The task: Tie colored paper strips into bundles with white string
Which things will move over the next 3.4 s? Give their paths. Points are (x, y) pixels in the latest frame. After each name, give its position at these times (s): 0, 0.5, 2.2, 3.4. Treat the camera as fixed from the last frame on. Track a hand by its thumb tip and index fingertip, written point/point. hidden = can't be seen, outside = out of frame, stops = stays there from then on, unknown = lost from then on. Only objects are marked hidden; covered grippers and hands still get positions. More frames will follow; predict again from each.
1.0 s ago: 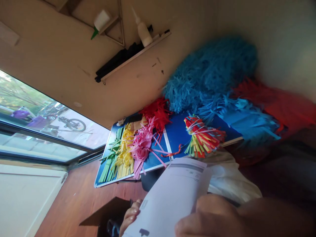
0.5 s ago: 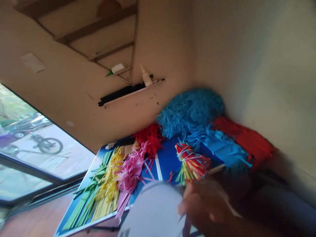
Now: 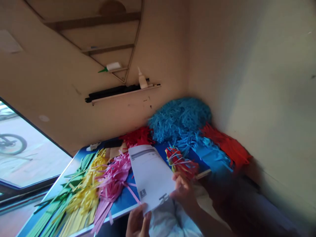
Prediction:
white printed paper sheets: (151, 176) (151, 175) (173, 209) (164, 193)
left hand: (148, 212)/(140, 208) (159, 216)/(152, 216) (167, 208)/(167, 213) (145, 182)/(151, 182)
right hand: (171, 195)/(176, 190) (170, 191)/(178, 183) (172, 212)/(169, 197) (173, 167)/(175, 168)

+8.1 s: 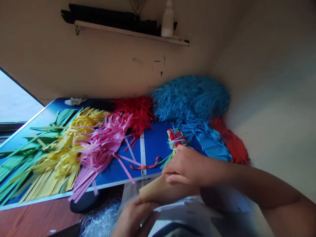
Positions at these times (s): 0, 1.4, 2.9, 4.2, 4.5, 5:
white printed paper sheets: (190, 214) (188, 215) (191, 214) (180, 199) (181, 198) (180, 183)
brown cardboard piece: (165, 190) (152, 200) (155, 204) (146, 186) (147, 188) (174, 157)
left hand: (161, 212)/(166, 208) (164, 211)/(167, 218) (167, 214)/(175, 217) (161, 199)/(167, 203) (161, 199)/(167, 205) (159, 193)/(160, 189)
right hand: (169, 182)/(169, 181) (165, 194)/(162, 190) (174, 202)/(171, 202) (168, 185)/(165, 186) (168, 186)/(167, 186) (175, 198)/(177, 200)

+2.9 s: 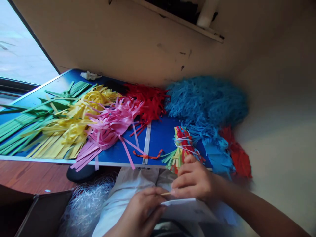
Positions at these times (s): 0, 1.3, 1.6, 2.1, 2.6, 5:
white printed paper sheets: (190, 212) (180, 195) (182, 194) (182, 179) (185, 178) hidden
brown cardboard piece: (165, 194) (158, 174) (158, 176) (181, 153) (187, 156) (161, 158)
left hand: (166, 206)/(174, 211) (162, 190)/(167, 195) (162, 190)/(166, 197) (159, 184)/(159, 180) (165, 188)/(162, 185) unknown
right hand: (180, 196)/(173, 195) (171, 179)/(167, 178) (173, 179)/(169, 179) (177, 192)/(179, 195) (171, 184)/(170, 187) (166, 125)/(169, 134)

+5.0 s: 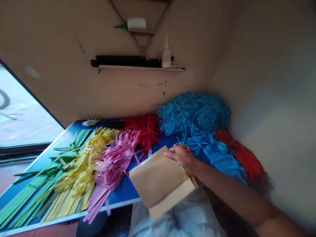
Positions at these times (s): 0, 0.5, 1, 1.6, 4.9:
white printed paper sheets: hidden (159, 227) (155, 157) (151, 157) hidden
brown cardboard piece: (161, 182) (136, 138) stops
tied multicolored paper strip bundle: (185, 150) (185, 150) (185, 150) (187, 158) hidden
right hand: (161, 149)/(166, 156) (172, 177)/(165, 188) (176, 172)/(171, 154) (185, 160)/(181, 146) unknown

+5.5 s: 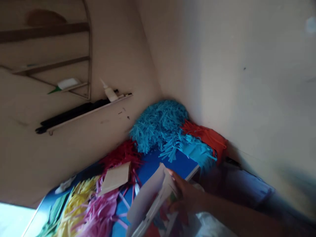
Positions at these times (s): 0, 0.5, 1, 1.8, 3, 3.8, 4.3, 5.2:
white printed paper sheets: (154, 207) (161, 207) (166, 207) (163, 211) (165, 215) (165, 217) (165, 215) (168, 218)
right hand: (172, 211)/(166, 173) (172, 194)/(170, 189) (176, 192)/(173, 183) (167, 189)/(165, 178) (164, 184)/(163, 184) (159, 183)/(160, 182) (156, 192)/(153, 191) (160, 192)/(159, 192)

